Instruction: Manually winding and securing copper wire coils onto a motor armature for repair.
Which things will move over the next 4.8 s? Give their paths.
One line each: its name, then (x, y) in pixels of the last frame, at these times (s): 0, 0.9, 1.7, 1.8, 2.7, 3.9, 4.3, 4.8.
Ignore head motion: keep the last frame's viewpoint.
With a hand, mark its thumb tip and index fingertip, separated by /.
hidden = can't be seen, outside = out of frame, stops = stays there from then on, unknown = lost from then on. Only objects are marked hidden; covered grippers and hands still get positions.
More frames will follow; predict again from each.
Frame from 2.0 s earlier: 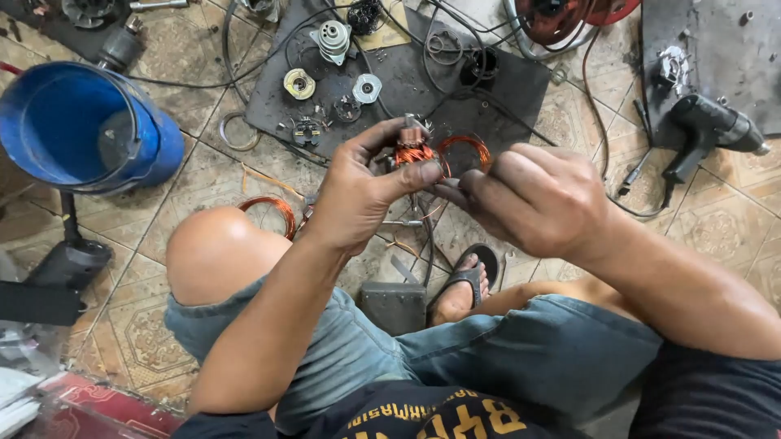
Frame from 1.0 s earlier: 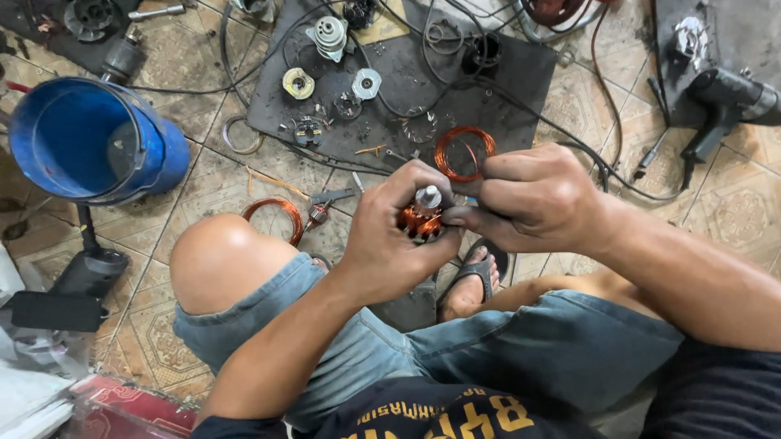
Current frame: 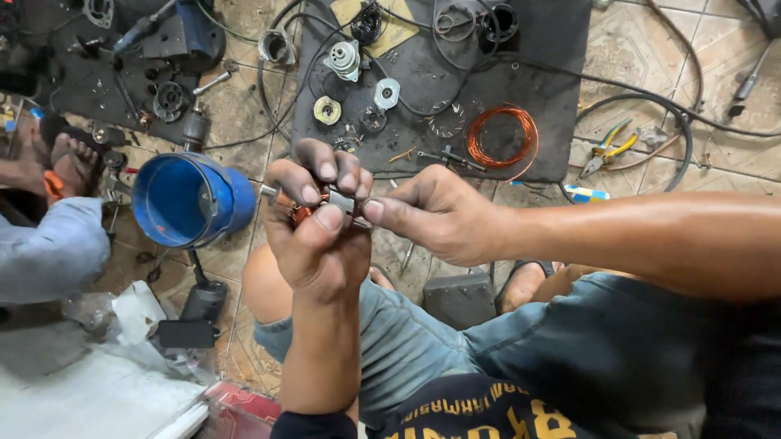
copper-wound motor armature: (322, 206) (345, 174) (393, 194) (396, 201) (393, 264) (356, 276) (346, 209) (370, 172)
strand of copper wire: (369, 200) hidden hidden hidden hidden (389, 228) (392, 220) (395, 211)
left hand: (335, 206)/(309, 199) (336, 183)/(336, 147) (411, 226)/(407, 165) (411, 235)/(410, 175) (435, 269)/(409, 246) (382, 304)/(345, 287) (346, 218)/(327, 205) (353, 181)/(366, 142)
right hand: (369, 207)/(417, 245) (402, 227)/(416, 219) (431, 192)/(422, 180) (429, 200)/(413, 191) (444, 228)/(502, 228) (406, 248)/(455, 276) (401, 226)/(414, 257) (404, 233)/(438, 231)

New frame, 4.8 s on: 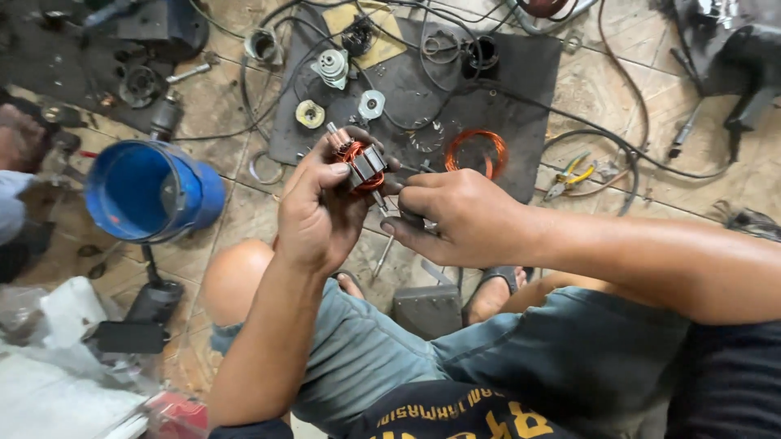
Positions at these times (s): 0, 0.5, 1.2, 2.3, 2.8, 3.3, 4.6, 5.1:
copper-wound motor armature: (359, 163) (365, 172) (391, 202) (371, 248) (357, 220) (365, 159) (389, 182) (391, 196)
strand of copper wire: (382, 200) (385, 194) (415, 216) hidden hidden hidden hidden hidden
left hand: (341, 170)/(357, 134) (384, 181)/(371, 148) (407, 237)/(404, 172) (413, 264)/(394, 243) (374, 244)/(341, 225) (324, 147)/(356, 128) (402, 206)/(403, 155) (415, 217)/(400, 175)
right hand: (389, 224)/(422, 225) (401, 210)/(429, 211) (427, 201)/(425, 191) (416, 228)/(452, 228) (407, 219)/(438, 250) (410, 195)/(443, 213) (431, 188)/(433, 176) (409, 207)/(405, 196)

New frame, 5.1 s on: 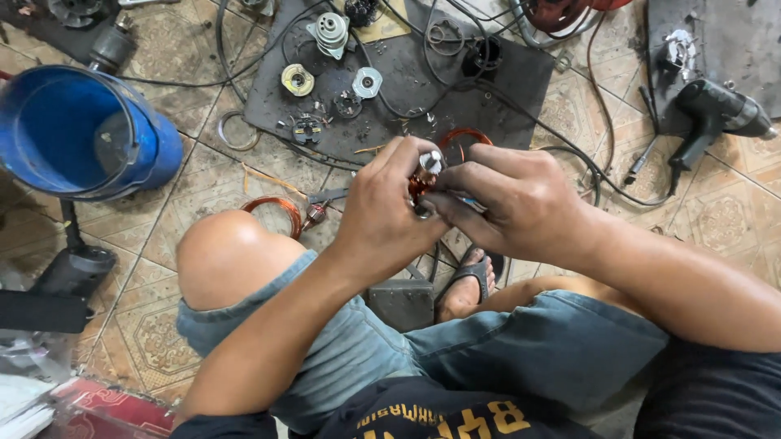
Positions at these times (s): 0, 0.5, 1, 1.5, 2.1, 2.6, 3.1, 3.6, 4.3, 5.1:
copper-wound motor armature: (423, 180) (416, 231) (414, 236) (422, 173) (378, 127) (391, 137) (415, 155) (439, 183) (447, 216) (444, 248)
strand of copper wire: hidden (446, 227) (445, 211) (414, 203) hidden hidden hidden hidden hidden hidden
left hand: (447, 207)/(439, 159) (447, 247)/(442, 219) (452, 257)/(449, 234) (433, 189)/(404, 160) (335, 123)/(378, 89) (401, 146)/(392, 102) (444, 182)/(430, 135) (455, 229)/(455, 158) (469, 234)/(474, 196) (481, 258)/(480, 228)
right hand: (441, 196)/(442, 183) (469, 223)/(534, 237) (458, 220)/(505, 223) (436, 194)/(429, 235) (418, 190)/(446, 205) (441, 195)/(444, 181) (460, 174)/(490, 186) (471, 189)/(471, 177) (467, 216)/(514, 230) (485, 225)/(517, 225)

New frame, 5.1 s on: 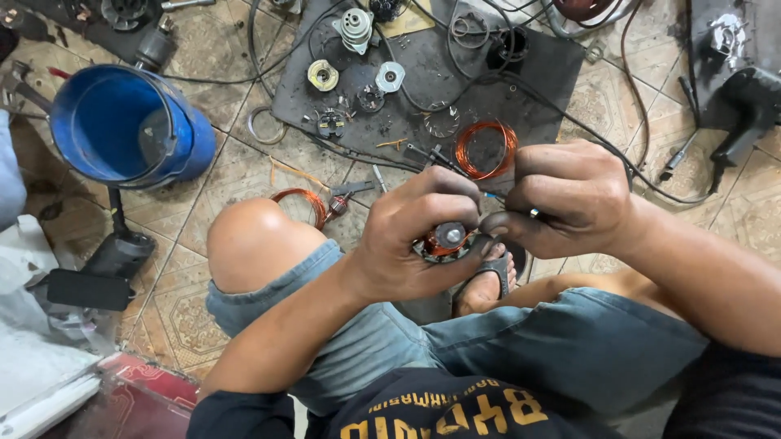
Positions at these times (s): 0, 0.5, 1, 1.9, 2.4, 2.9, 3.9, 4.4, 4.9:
copper-wound motor armature: (445, 239) (435, 254) (460, 231) (397, 135) (416, 132) (447, 150) (449, 193) (445, 212) (447, 218)
strand of copper wire: hidden hidden (463, 205) hidden hidden hidden (499, 192) (479, 213) hidden
left hand: (485, 250)/(479, 218) (478, 268)/(464, 250) (473, 257)/(442, 232) (386, 89)/(389, 98) (421, 140)/(424, 102) (463, 178)/(461, 127) (449, 212)/(471, 177) (446, 233)/(474, 205) (481, 246)/(471, 208)
right hand: (487, 217)/(521, 217) (476, 238)/(508, 241) (484, 225)/(512, 266) (428, 207)/(460, 215) (453, 193)/(458, 180) (487, 186)/(511, 195) (488, 200)/(520, 187) (497, 206)/(567, 220) (486, 197)/(549, 200)

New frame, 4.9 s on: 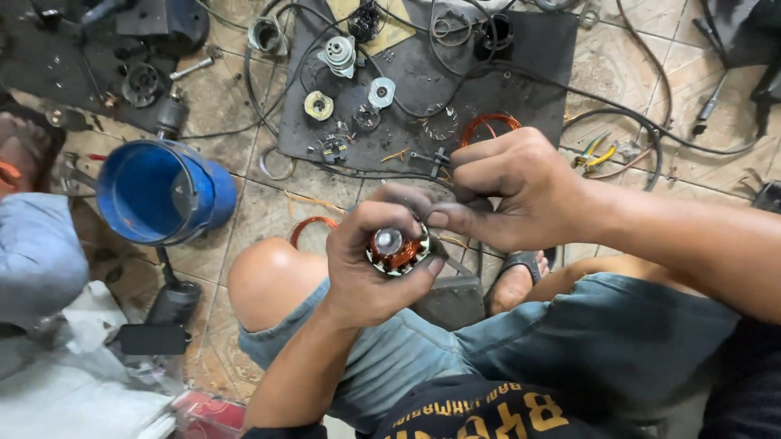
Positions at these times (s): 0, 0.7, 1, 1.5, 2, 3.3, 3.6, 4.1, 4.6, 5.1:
copper-wound motor armature: (395, 246) (385, 259) (352, 285) (364, 163) (368, 164) (408, 230) (417, 239) (421, 227) (423, 224) (411, 220)
left hand: (438, 267)/(413, 234) (411, 287)/(376, 263) (338, 233)/(309, 212) (315, 147)/(363, 124) (369, 163)/(374, 133) (413, 253)/(433, 207) (421, 261)/(445, 231) (398, 229)/(425, 188) (396, 225)/(427, 185) (413, 241)/(427, 198)
right hand: (437, 216)/(500, 211) (418, 233)/(439, 272) (422, 272)/(470, 299) (397, 215)/(434, 227) (415, 218)/(420, 199) (455, 234)/(481, 221) (443, 260)/(510, 258) (438, 205)/(504, 206) (443, 199)/(508, 193) (448, 207)/(501, 197)

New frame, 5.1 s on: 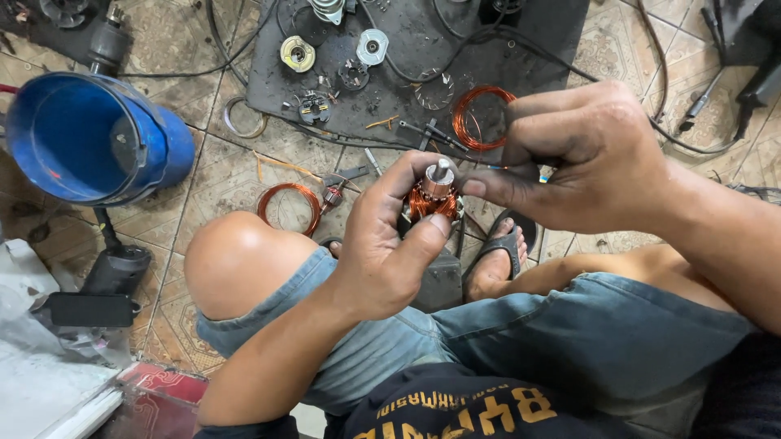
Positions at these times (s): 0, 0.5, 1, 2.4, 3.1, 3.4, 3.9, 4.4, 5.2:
copper-wound motor armature: (433, 198) (419, 204) (413, 197) (412, 199) (393, 221) (385, 233) (389, 242) (393, 233) (367, 198)
strand of copper wire: hidden (469, 182) hidden hidden hidden hidden (430, 245) (432, 257) (395, 207)
thin metal pick tool: hidden hidden hidden (446, 196) (457, 207) (460, 207) (473, 202) (480, 196) hidden
left hand: (435, 223)/(454, 174) (419, 229)/(446, 190) (415, 218)/(437, 172) (416, 220)/(430, 174) (386, 242)/(411, 199) (392, 266)/(416, 230) (397, 273)/(394, 221) (389, 259)/(383, 205) (351, 206)/(360, 160)
right hand: (473, 185)/(538, 179) (460, 193)/(507, 191) (450, 186)/(455, 169) (467, 254)/(434, 221) (475, 228)/(457, 216) (471, 233)/(449, 227) (468, 241)/(458, 234) (476, 281)/(463, 262) unknown

